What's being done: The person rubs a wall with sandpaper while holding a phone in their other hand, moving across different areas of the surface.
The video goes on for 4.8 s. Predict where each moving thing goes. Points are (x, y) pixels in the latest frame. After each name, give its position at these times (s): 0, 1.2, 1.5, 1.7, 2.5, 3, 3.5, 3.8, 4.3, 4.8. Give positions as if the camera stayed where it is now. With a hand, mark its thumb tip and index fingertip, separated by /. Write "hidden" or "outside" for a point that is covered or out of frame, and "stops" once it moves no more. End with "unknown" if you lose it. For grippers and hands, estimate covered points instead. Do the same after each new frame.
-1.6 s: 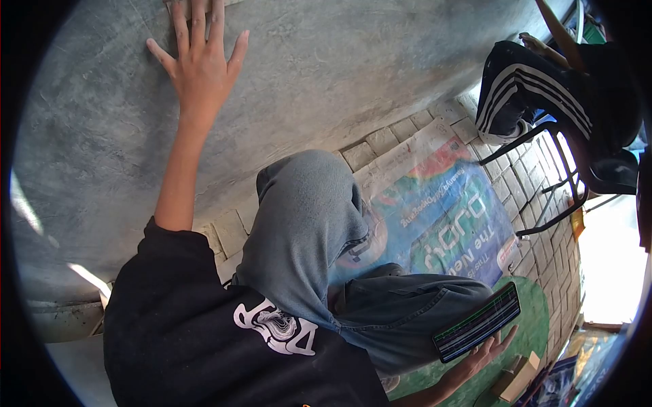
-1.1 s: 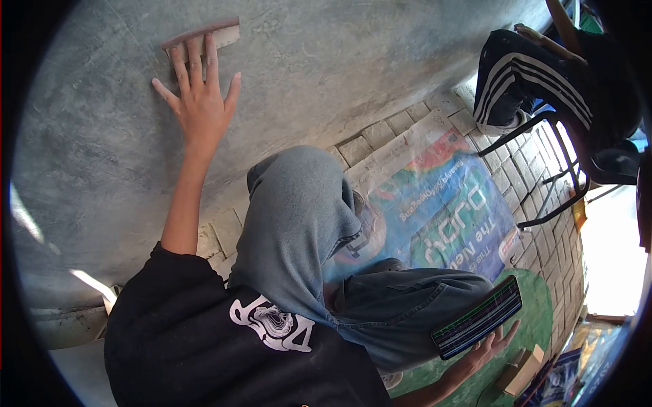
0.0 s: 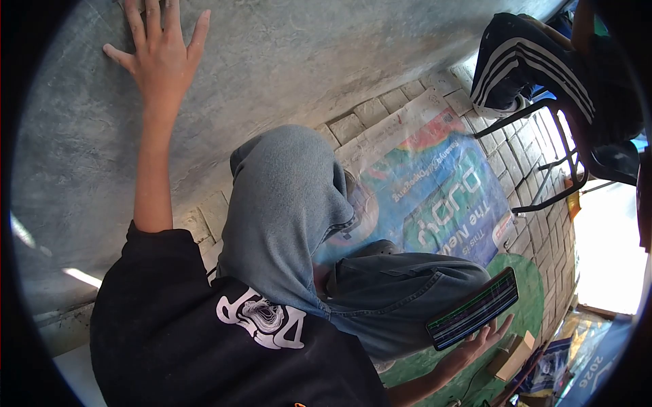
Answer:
folded piece of sandpaper: hidden (165, 7) (165, 7) (164, 7) (164, 7) (175, 5) (208, 39) (160, 10) hidden hidden
left hand: (201, 18)/outside (221, 38)/outside unknown
right hand: (490, 327)/(510, 317) (458, 334)/(507, 313) (455, 330)/(507, 312) (453, 318)/(509, 311) (491, 314)/(506, 309) (497, 327)/(503, 309) (502, 326)/(505, 307) (496, 321)/(503, 305) (492, 314)/(504, 307) (491, 313)/(505, 307)

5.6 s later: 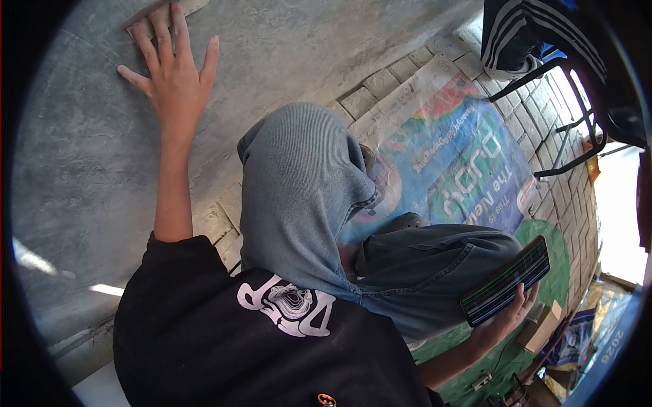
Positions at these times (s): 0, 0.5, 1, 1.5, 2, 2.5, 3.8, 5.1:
right hand: (524, 286)/(535, 277) (523, 287)/(535, 279) (522, 286)/(535, 279) (532, 271)/(546, 254) (540, 286)/(554, 264) (541, 296)/(546, 280) (545, 305)/(553, 288) (539, 280)/(545, 268)

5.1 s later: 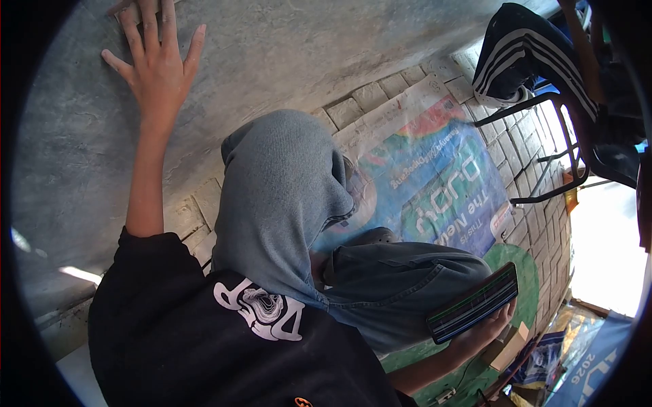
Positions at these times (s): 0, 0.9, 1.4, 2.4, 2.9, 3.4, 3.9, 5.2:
folded piece of sandpaper: (141, 8) (150, 2) (152, 1) (153, 1) outside outside outside hidden

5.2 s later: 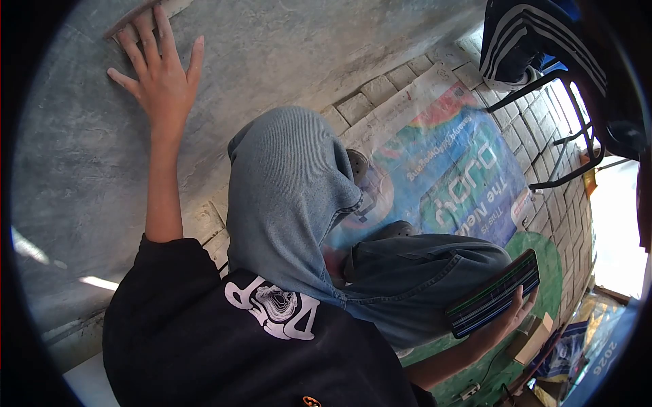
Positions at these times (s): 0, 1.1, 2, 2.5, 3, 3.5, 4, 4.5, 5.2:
folded piece of sandpaper: hidden hidden hidden hidden (149, 17) (158, 13) (163, 8) (156, 28) (161, 31)

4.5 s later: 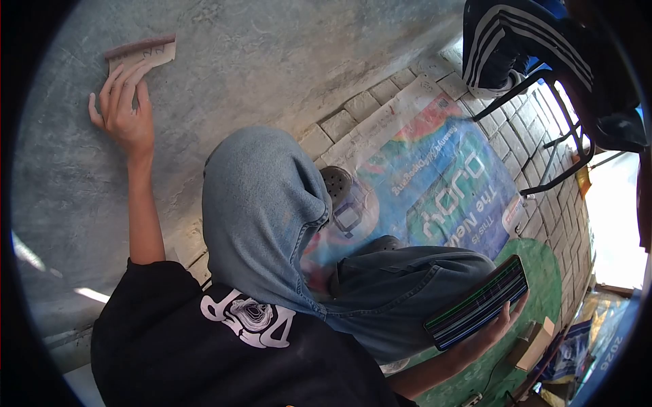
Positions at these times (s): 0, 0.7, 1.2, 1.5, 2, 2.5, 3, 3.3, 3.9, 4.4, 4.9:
left hand: (140, 80)/(144, 67) (141, 82)/(140, 70) (146, 80)/(148, 67) (147, 78)/(148, 65) (142, 72)/(144, 60) (148, 72)/(150, 57) (161, 72)/(158, 54) (166, 75)/(163, 51) (180, 79)/(164, 50) (194, 79)/(165, 48) (195, 81)/(167, 49)
right hand: (509, 301)/(527, 287) (507, 300)/(521, 289) (507, 299)/(520, 289) (511, 300)/(521, 288) (506, 312)/(519, 289) (505, 316)/(520, 292) (499, 314)/(519, 290) (506, 312)/(520, 290) (514, 314)/(521, 291) (478, 322)/(517, 298) (457, 336)/(510, 305)

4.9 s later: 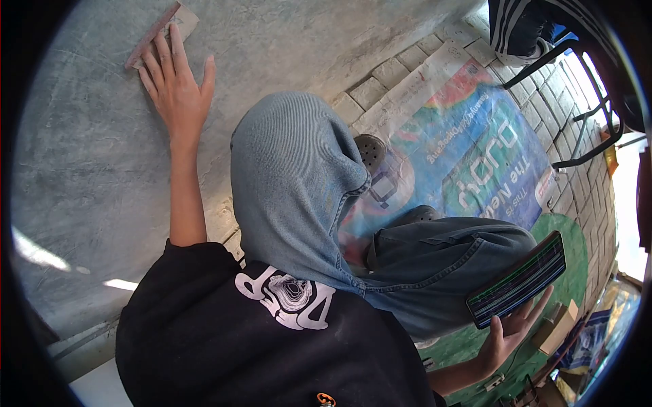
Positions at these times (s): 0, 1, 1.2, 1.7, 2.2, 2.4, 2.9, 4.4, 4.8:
folded piece of sandpaper: (162, 36) (162, 36) (161, 33) (160, 27) (169, 40) (162, 35) hidden (160, 15) (161, 16)
right hand: (498, 314)/(548, 284) (509, 308)/(550, 284) (507, 307)/(549, 283) (490, 316)/(550, 282) (488, 316)/(550, 281) (491, 312)/(550, 281) (496, 290)/(556, 283) (499, 313)/(552, 283) (498, 306)/(554, 282)

